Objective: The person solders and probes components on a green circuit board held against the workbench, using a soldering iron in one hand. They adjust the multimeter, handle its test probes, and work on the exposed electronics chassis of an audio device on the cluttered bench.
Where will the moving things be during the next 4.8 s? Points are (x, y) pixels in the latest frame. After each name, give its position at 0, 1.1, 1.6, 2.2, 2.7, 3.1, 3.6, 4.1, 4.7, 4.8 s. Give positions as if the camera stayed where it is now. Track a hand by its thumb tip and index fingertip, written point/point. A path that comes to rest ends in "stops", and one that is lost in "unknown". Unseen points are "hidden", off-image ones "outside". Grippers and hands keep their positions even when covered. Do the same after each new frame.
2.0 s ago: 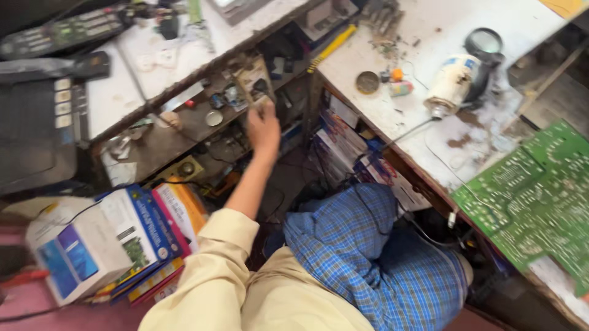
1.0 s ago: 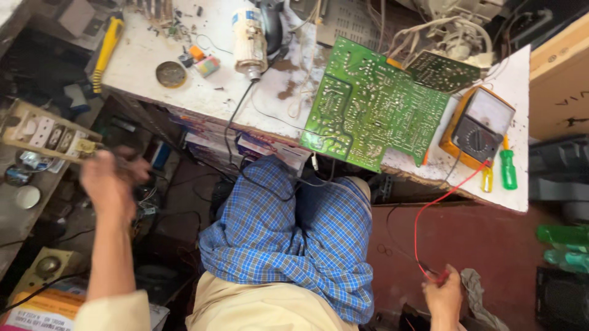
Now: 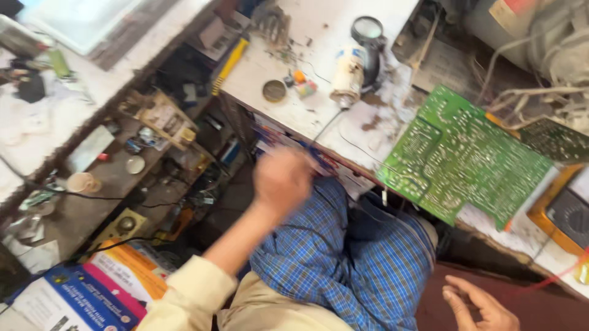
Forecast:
yellow soldering iron: (235, 55) (455, 284) (441, 272) (436, 269) (438, 269) (427, 268) (427, 276) (422, 273) (423, 266) (423, 265)
left hand: (306, 169)/(306, 170) (386, 205)/(392, 189) (403, 191)/(410, 181) (411, 187)/(410, 185) (411, 188)/(412, 185) (411, 188)/(410, 187) (405, 193)/(411, 185) (394, 194)/(406, 190) (400, 190)/(406, 188) (399, 190)/(404, 189)
right hand: (448, 289)/(452, 272) (479, 308)/(491, 291) (468, 286)/(464, 274) (468, 284)/(462, 274) (472, 285)/(462, 277) (458, 281)/(458, 275) (457, 290)/(454, 283) (454, 287)/(453, 279) (457, 279)/(459, 272) (456, 278)/(457, 271)

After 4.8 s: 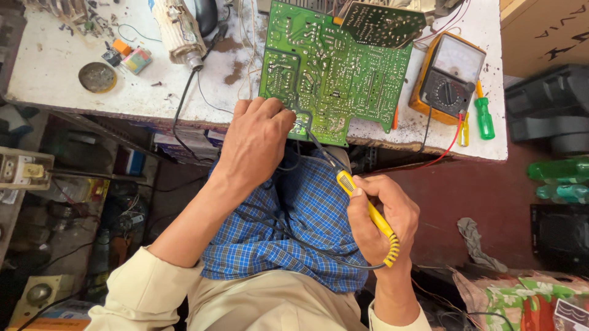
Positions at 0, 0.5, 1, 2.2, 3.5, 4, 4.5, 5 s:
yellow soldering iron: (348, 184) (387, 192) (376, 193) (373, 198) (382, 183) (405, 190) (409, 190) (411, 187)
large green circuit board: (333, 74) (333, 74) (333, 74) (333, 74) (333, 74) (330, 76) (325, 79) (308, 90)
thin solder wire: (218, 109) (218, 111) (201, 106) (199, 80) (160, 84) stops
left hand: (283, 128)/(288, 125) (281, 123)/(284, 115) (254, 103)/(259, 90) (263, 96)/(272, 92) (217, 131)/(208, 120) (257, 72)/(275, 65) (256, 81)/(255, 74) (257, 95)/(258, 65)
right hand: (358, 188)/(357, 181) (403, 201)/(400, 194) (391, 201)/(389, 194) (388, 205)/(385, 196) (394, 190)/(393, 179) (419, 198)/(418, 186) (425, 196)/(419, 188) (425, 189)/(417, 187)

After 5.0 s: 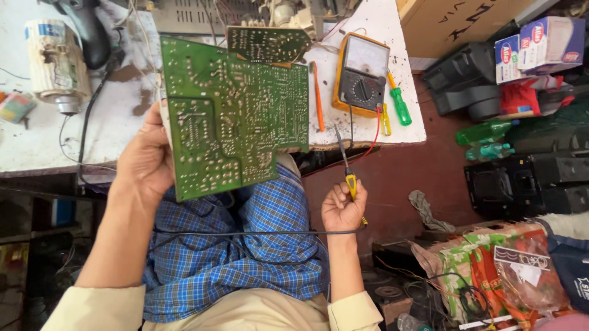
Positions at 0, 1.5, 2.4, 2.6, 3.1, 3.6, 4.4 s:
yellow soldering iron: (351, 183) (285, 152) (276, 153) stops
large green circuit board: (232, 115) (242, 100) stops
left hand: (181, 127)/(176, 97) (181, 103)/(198, 98) (186, 105)/(199, 102) (190, 106)/(200, 101) (187, 106)/(200, 101) stops
right hand: (363, 182)/(356, 182) (301, 153)/(293, 148) (290, 151)/(283, 148) (290, 152)/(282, 149) stops

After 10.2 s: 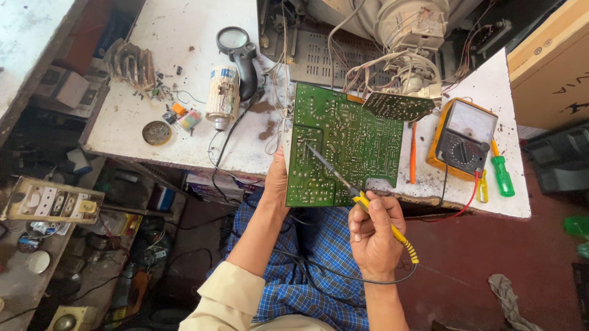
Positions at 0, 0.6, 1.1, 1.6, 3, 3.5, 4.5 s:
yellow soldering iron: (363, 200) (364, 202) (364, 202) (362, 201) (426, 240) (318, 221) (439, 258)
tiny electronic component: hidden hidden hidden hidden (266, 141) (240, 189) (213, 237)
left hand: (291, 139)/(306, 139) (297, 144)/(306, 141) (301, 146)/(306, 138) (285, 139)/(305, 137) (258, 145)/(258, 138) (231, 193)/(232, 186) (205, 236)/(208, 232)
right hand: (377, 203)/(371, 199) (378, 204)/(373, 200) (378, 205)/(372, 201) (377, 203)/(370, 201) (448, 239)/(432, 235) (343, 225)/(335, 208) (456, 267)/(444, 250)

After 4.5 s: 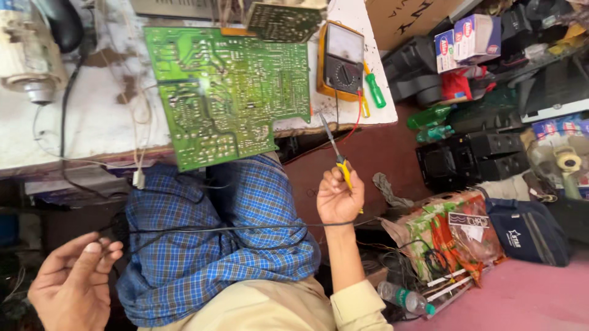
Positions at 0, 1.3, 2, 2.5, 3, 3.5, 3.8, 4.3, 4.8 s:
yellow soldering iron: (344, 171) outside outside outside outside outside outside hidden hidden
black multimeter probe: hidden hidden hidden (305, 187) (333, 205) (363, 213) (334, 174) (281, 182) (292, 183)
tiny electronic component: (104, 242) hidden hidden hidden (194, 212) (230, 198) (258, 187) (260, 181) (280, 183)
left hand: (91, 245)/(93, 239) outside outside (10, 203)/(8, 202) (188, 213)/(189, 208) (200, 202)/(207, 217) (255, 193)/(256, 192) (252, 185)/(250, 169) (276, 192)/(277, 186)
right hand: (356, 173)/(345, 164) (178, 228)/(179, 223) (306, 142)/(320, 132) (296, 179)/(289, 178) (351, 196)/(344, 190) (367, 199)/(361, 195) (334, 178)/(327, 165) (284, 187)/(277, 177) (298, 195)/(294, 183)

